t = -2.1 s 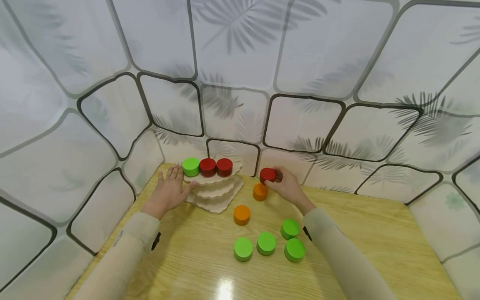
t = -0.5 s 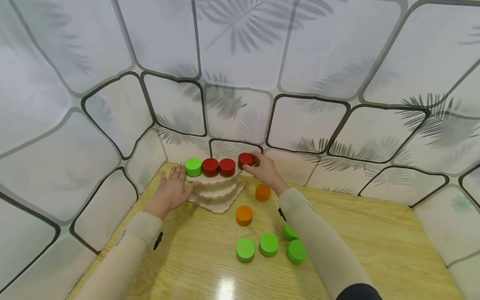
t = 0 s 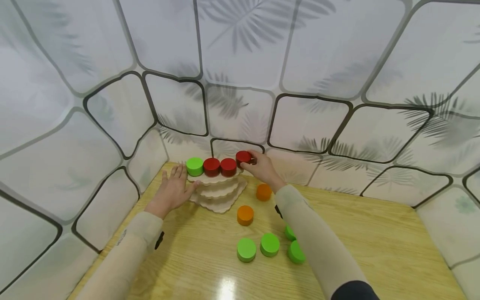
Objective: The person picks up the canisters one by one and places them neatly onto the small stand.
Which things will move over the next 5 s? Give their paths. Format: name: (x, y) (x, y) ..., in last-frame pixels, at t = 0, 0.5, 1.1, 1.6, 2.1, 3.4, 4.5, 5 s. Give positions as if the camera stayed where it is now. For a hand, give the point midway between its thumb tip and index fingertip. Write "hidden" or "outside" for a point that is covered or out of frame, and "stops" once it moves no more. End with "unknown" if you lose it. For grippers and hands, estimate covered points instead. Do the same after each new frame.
right hand: (241, 159) (239, 157) (239, 156) (246, 156) (266, 169) (299, 219) (296, 225) (295, 225)

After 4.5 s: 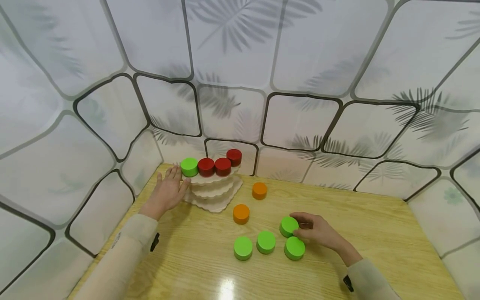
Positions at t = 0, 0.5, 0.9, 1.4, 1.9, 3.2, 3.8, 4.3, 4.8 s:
green round canister: (289, 226) (288, 226) (287, 225) (280, 217) (269, 211) (234, 198) (220, 194) (216, 192) (213, 191)
right hand: (291, 222) (290, 223) (287, 223) (280, 216) (267, 211) (232, 199) (219, 194) (216, 192) (213, 190)

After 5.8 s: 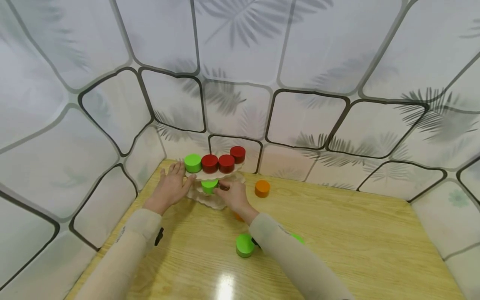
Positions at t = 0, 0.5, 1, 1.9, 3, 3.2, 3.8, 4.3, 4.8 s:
right hand: (216, 185) (211, 185) (208, 186) (234, 191) (288, 216) (291, 223) (294, 240) stops

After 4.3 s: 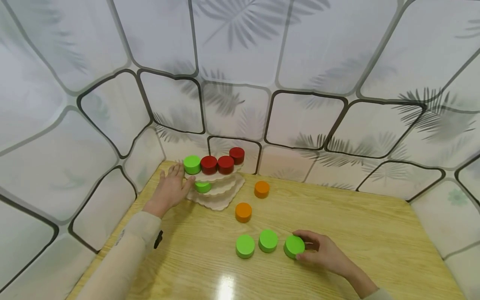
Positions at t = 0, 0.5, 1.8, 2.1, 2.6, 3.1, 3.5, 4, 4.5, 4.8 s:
green round canister: (294, 246) (294, 246) (284, 224) (275, 217) (257, 205) (244, 198) (235, 195) (229, 192) (226, 189) (224, 187)
right hand: (294, 243) (294, 242) (283, 221) (273, 215) (256, 204) (243, 197) (234, 194) (228, 190) (224, 187) (223, 186)

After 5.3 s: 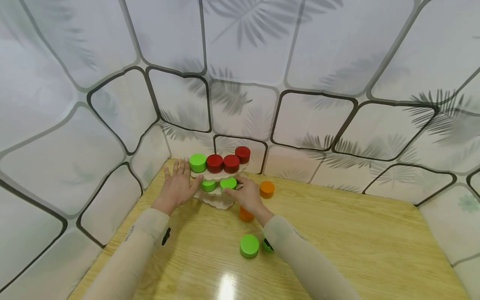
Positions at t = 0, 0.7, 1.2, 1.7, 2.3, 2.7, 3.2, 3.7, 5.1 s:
right hand: (227, 183) (229, 184) (226, 182) (226, 182) (226, 183) (227, 183) (235, 188) (244, 196) (248, 208)

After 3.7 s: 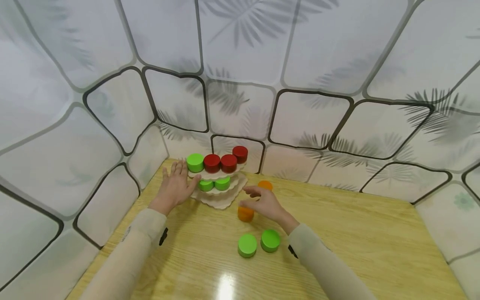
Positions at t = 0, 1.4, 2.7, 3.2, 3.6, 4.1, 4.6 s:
orange round canister: (245, 214) (246, 211) (246, 210) (244, 199) (244, 192) (243, 186) (245, 182)
right hand: (241, 196) (246, 207) (246, 207) (244, 198) (244, 190) (243, 185) (245, 181)

